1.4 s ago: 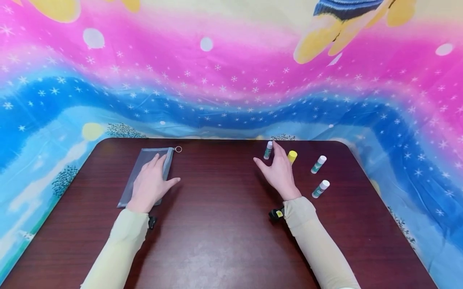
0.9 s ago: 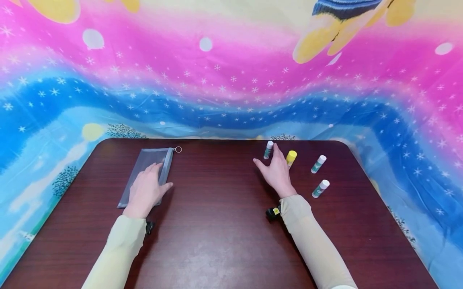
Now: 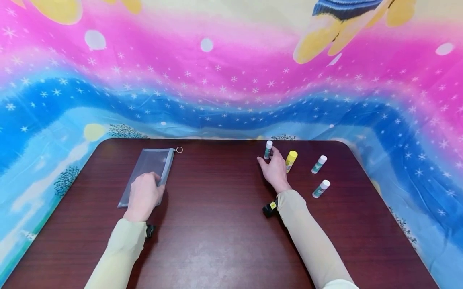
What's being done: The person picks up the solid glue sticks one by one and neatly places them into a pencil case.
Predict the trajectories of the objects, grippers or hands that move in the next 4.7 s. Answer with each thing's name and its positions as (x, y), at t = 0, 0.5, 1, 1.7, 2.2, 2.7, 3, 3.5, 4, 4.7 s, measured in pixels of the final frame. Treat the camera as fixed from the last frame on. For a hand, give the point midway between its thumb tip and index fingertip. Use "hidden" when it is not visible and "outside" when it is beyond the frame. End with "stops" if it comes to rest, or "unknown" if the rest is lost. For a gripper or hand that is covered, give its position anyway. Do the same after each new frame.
gray mesh zipper pencil case: (148, 176) (151, 175) (162, 171) (175, 168) (184, 167) (194, 167) (196, 167) (201, 168) (205, 168) (206, 168)
white and green glue stick: (268, 150) (268, 150) (268, 152) (265, 151) (262, 152) (261, 152) (261, 152) (259, 150) (253, 150) (245, 151)
left hand: (162, 182) (162, 181) (170, 178) (180, 174) (188, 173) (196, 172) (197, 172) (201, 172) (203, 172) (206, 172)
right hand: (268, 151) (269, 151) (269, 151) (267, 151) (263, 152) (263, 152) (262, 152) (262, 148) (257, 148) (248, 149)

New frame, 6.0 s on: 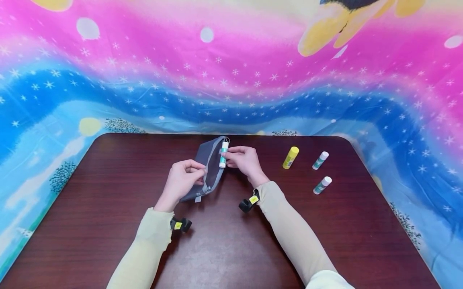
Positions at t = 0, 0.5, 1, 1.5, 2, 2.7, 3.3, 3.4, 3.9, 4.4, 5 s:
white and green glue stick: (224, 154) (215, 159) (198, 154) stops
right hand: (226, 152) (227, 151) (227, 151) (231, 148) (239, 144) (250, 141) (262, 138) (264, 138) (277, 137) (289, 135) (307, 138)

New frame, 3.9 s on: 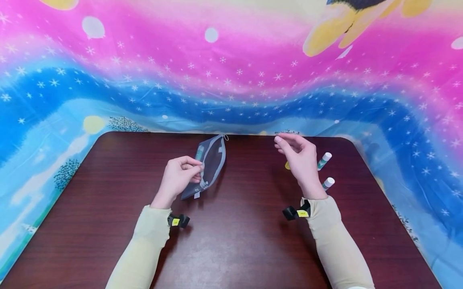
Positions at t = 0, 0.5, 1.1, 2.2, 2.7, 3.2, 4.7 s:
right hand: (280, 137) (293, 136) (310, 139) (328, 146) (332, 153) (332, 161) (323, 188)

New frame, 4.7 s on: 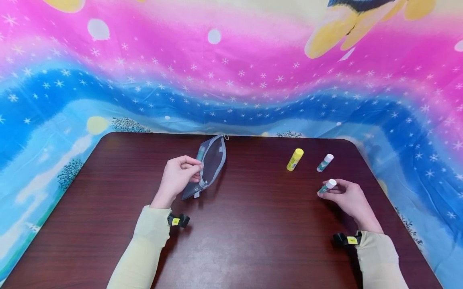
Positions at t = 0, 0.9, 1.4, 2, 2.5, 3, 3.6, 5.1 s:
white and green glue stick: (327, 188) (326, 183) (323, 180) (321, 176) (316, 172) (308, 166) (295, 162) (270, 152)
right hand: (325, 189) (325, 187) (324, 183) (323, 179) (319, 176) (311, 170) (297, 166) (272, 155)

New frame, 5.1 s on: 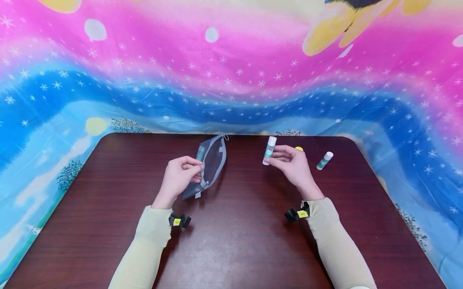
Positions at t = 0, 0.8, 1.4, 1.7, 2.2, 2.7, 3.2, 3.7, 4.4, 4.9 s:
white and green glue stick: (269, 151) (257, 149) (242, 146) (237, 146) (231, 146) (227, 150) (225, 153) (202, 155) stops
right hand: (272, 154) (258, 152) (243, 149) (239, 149) (233, 148) (229, 152) (227, 155) (224, 155) (228, 152) (232, 149)

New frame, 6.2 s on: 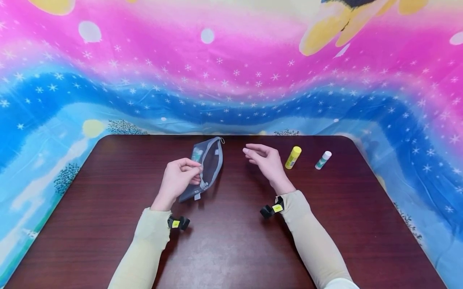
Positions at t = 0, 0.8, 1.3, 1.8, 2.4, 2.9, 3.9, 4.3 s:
right hand: (248, 148) (269, 135) (285, 129) (308, 125) (330, 124) (335, 128) (325, 152) (323, 159)

